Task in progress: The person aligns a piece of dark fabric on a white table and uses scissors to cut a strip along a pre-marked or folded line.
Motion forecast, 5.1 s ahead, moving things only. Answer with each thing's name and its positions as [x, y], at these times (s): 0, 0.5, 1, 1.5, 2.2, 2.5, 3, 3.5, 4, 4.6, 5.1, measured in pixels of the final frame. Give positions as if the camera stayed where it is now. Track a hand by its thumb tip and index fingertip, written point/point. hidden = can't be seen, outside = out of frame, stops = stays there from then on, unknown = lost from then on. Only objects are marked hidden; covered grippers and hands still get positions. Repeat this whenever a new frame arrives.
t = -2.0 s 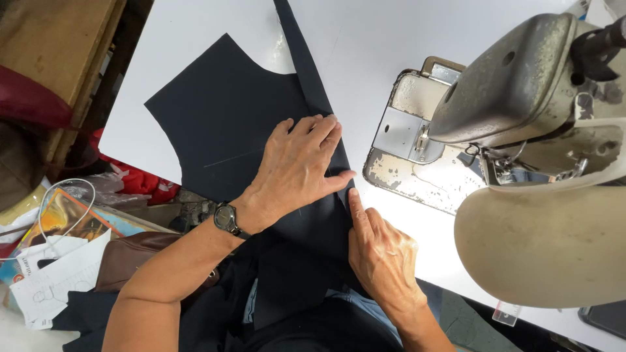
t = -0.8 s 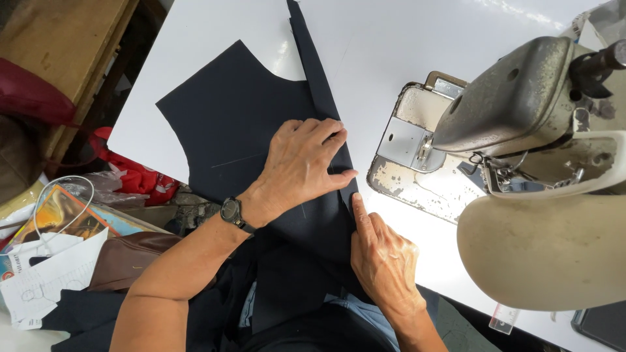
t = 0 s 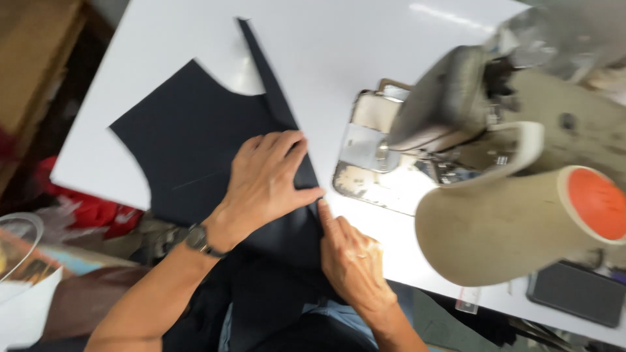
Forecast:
dark navy fabric panel: [230, 181] [228, 175] [225, 174] [223, 175] [213, 123] [207, 121] [204, 129] [214, 148] [221, 156] [213, 161] [208, 165]
left hand: [321, 189]/[302, 147] [319, 183]/[304, 141] [309, 147]/[301, 137] [303, 146]/[302, 142] [292, 95]/[313, 94] [283, 105]/[304, 96] [276, 94]/[301, 87] [276, 122]/[301, 110] [286, 139]/[310, 127] [300, 153]/[308, 150] [299, 161]/[306, 156]
right hand: [333, 232]/[322, 199] [334, 230]/[324, 198] [333, 230]/[323, 199] [332, 230]/[323, 199] [310, 116]/[310, 111] [316, 149]/[302, 117] [296, 245]/[327, 253] [352, 275]/[363, 261] [310, 217]/[344, 176] [318, 220]/[310, 201] [316, 227]/[309, 203]

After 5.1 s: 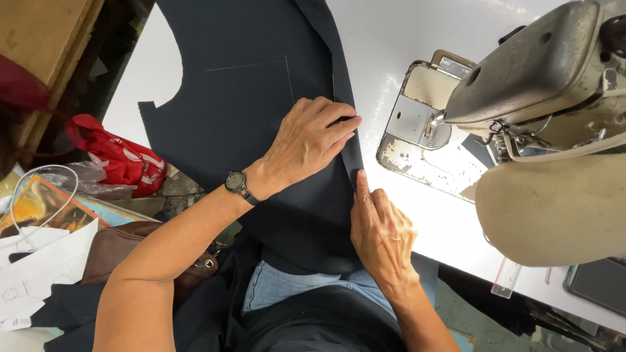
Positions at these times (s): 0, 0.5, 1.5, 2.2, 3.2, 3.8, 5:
dark navy fabric panel: [259, 125] [260, 118] [262, 118] [264, 118] [264, 119] [261, 123] [267, 113]
left hand: [351, 129]/[358, 124] [352, 122]/[354, 126] [353, 116]/[364, 125] [358, 149]/[358, 128] [362, 146]/[355, 126] [347, 112]/[345, 127] [361, 45]/[351, 47]
right hand: [362, 197]/[358, 172] [366, 201]/[359, 165] [366, 202]/[361, 165] [368, 202]/[363, 165] [369, 205]/[363, 170] [366, 205]/[362, 169] [361, 142]/[360, 109]

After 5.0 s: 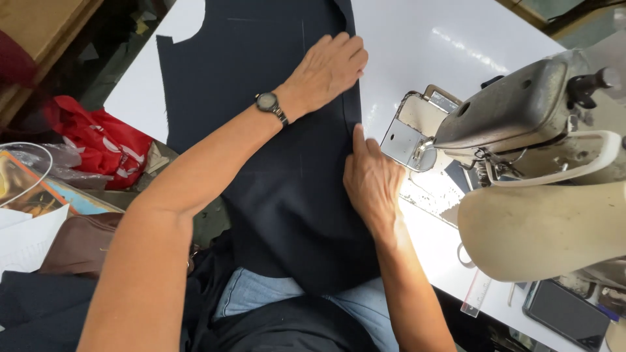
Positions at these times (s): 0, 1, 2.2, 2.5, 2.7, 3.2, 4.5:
left hand: [364, 69]/[355, 69] [357, 149]/[356, 147] [353, 144]/[362, 141] [355, 138]/[363, 140] [351, 157]/[359, 149] [355, 181]/[358, 150] [354, 163]/[353, 148]
right hand: [355, 156]/[357, 125] [356, 215]/[350, 186] [361, 215]/[361, 182] [359, 219]/[359, 185] [359, 221]/[359, 194] stops

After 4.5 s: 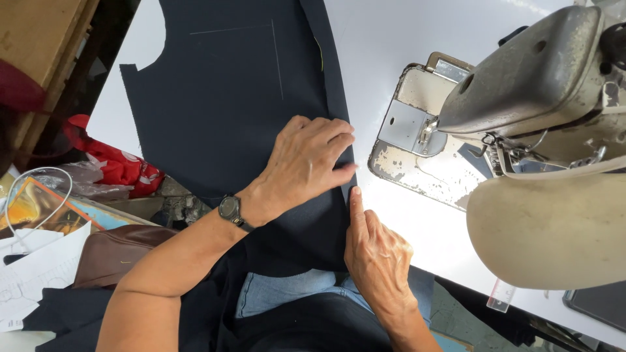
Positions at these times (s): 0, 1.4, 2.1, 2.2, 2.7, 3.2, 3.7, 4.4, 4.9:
dark navy fabric panel: [245, 119] [241, 126] [235, 110] [234, 112] [236, 116] stops
left hand: [351, 156]/[347, 141] [342, 120]/[341, 132] [341, 128]/[347, 135] [345, 131]/[348, 139] [351, 148]/[350, 147] [352, 151]/[349, 147] [349, 151]/[347, 150] [350, 157]/[349, 150] [354, 183]/[349, 148]
right hand: [364, 219]/[357, 189] [358, 214]/[353, 185] [348, 187]/[363, 155] [358, 200]/[364, 173] [358, 219]/[349, 186] [358, 223]/[350, 188] [362, 226]/[352, 190] [360, 226]/[351, 189] [363, 217]/[354, 188]

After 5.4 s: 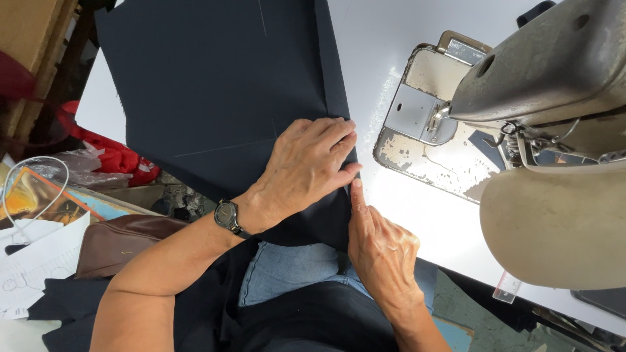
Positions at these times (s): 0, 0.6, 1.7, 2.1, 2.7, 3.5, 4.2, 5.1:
dark navy fabric panel: [234, 104] [237, 100] [229, 85] [226, 85] [239, 76] [234, 98] stops
left hand: [357, 161]/[350, 136] [357, 152]/[350, 134] [353, 135]/[347, 130] [340, 111]/[343, 126] [359, 119]/[362, 123] [361, 149]/[367, 138] [357, 139]/[361, 139] [365, 164]/[361, 141]
right hand: [365, 210]/[357, 181] [365, 210]/[357, 180] [360, 212]/[356, 179] [360, 208]/[356, 178] [364, 153]/[360, 120] [364, 220]/[355, 192] [372, 220]/[364, 186] [374, 216]/[367, 192]

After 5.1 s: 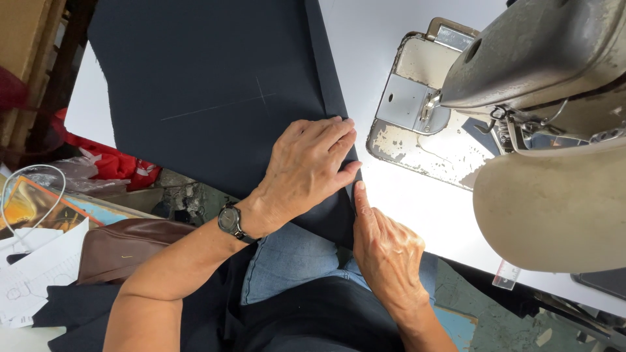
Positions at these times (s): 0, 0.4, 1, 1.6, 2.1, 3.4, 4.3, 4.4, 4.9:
left hand: [357, 157]/[351, 133] [361, 172]/[350, 134] [346, 125]/[343, 135] [347, 119]/[330, 50] [351, 131]/[353, 139] [355, 151]/[356, 147] [356, 153]/[358, 145] [355, 154]/[361, 146] [357, 166]/[355, 145]
right hand: [368, 209]/[360, 184] [368, 209]/[359, 182] [367, 209]/[359, 184] [362, 200]/[356, 176] [355, 162]/[348, 132] [362, 216]/[352, 190] [365, 212]/[358, 187] [364, 212]/[358, 187] [371, 205]/[361, 186]

